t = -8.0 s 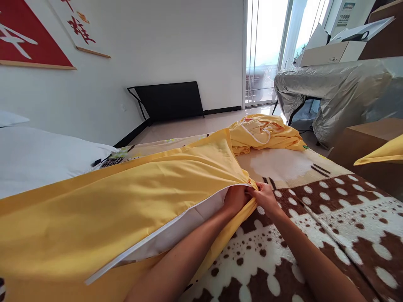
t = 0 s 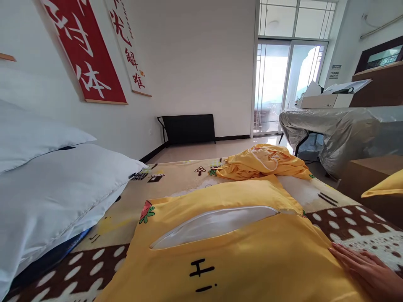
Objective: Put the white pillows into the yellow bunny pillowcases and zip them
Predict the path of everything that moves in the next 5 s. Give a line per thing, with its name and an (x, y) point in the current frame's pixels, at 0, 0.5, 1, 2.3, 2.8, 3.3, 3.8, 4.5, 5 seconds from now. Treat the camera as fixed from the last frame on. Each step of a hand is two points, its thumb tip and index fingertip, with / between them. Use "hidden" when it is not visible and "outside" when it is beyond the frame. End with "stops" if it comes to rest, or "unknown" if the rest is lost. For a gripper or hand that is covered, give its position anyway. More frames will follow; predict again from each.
yellow bunny pillowcase: (233, 247) (241, 240) (229, 252) (230, 251) (233, 245) (237, 245) (237, 249) (231, 251) (230, 254)
right hand: (349, 271)/(329, 258) (279, 206)/(275, 208) (281, 214)/(281, 217) (283, 212)/(285, 217) (267, 200)/(262, 200) (263, 210)/(263, 214) (236, 217)/(236, 220) (222, 232)/(221, 236) (219, 233)/(221, 239)

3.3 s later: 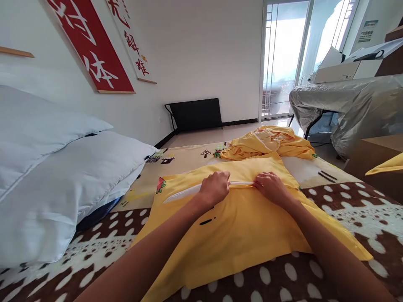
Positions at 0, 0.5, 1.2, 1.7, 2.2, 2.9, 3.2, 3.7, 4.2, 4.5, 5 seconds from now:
yellow bunny pillowcase: (236, 214) (236, 217) (231, 218) (230, 220) (233, 221) (237, 224) (236, 223) (238, 220) (236, 222) stops
left hand: (228, 182)/(227, 185) (221, 185)/(220, 189) (197, 193)/(193, 198) (179, 198)/(174, 203) (167, 204)/(164, 212) (161, 208)/(159, 214) (159, 209)/(156, 215) (159, 212)/(155, 217) (157, 215)/(151, 221) (153, 216)/(163, 209) (160, 208)/(158, 214)
right hand: (255, 183)/(256, 187) (229, 188)/(229, 191) (216, 198)/(216, 202) (214, 199)/(215, 203) (187, 204)/(191, 207) (186, 205)/(188, 209) (170, 215)/(171, 217) (165, 210)/(172, 213) (172, 213)/(171, 216) (167, 218)/(174, 211) (223, 189)/(227, 193)

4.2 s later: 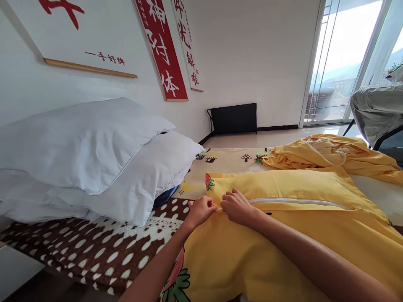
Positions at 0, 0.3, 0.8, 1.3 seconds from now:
yellow bunny pillowcase: (280, 235) (279, 235) (278, 233) (275, 228)
left hand: (214, 207)/(210, 211) (214, 207)/(220, 202) (219, 201)/(216, 206) (255, 193)/(252, 179)
right hand: (229, 208)/(227, 211) (226, 212)/(230, 207) (283, 196)/(287, 202) (281, 194)/(274, 182)

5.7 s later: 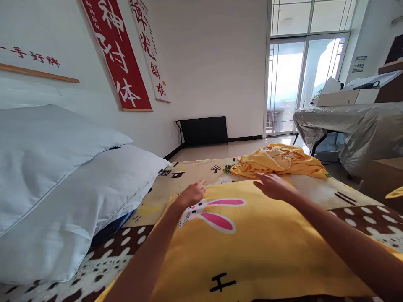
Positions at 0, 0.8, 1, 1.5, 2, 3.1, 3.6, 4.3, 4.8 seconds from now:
right hand: (255, 183)/(253, 176) (324, 227)/(317, 205) (254, 183)/(250, 175) (260, 192)/(258, 191) (285, 185)/(285, 180) (291, 241)/(284, 211) (326, 272)/(322, 239) (236, 177)/(234, 178) (259, 191)/(257, 190)

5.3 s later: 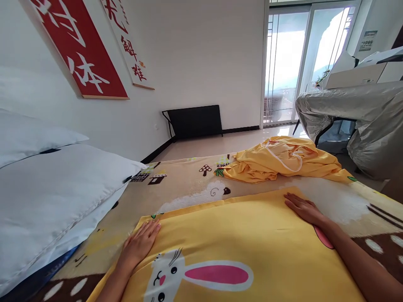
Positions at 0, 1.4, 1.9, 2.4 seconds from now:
left hand: (156, 228)/(157, 221) (180, 246)/(185, 225) unknown
right hand: (286, 201)/(284, 195) (277, 216)/(270, 204) unknown

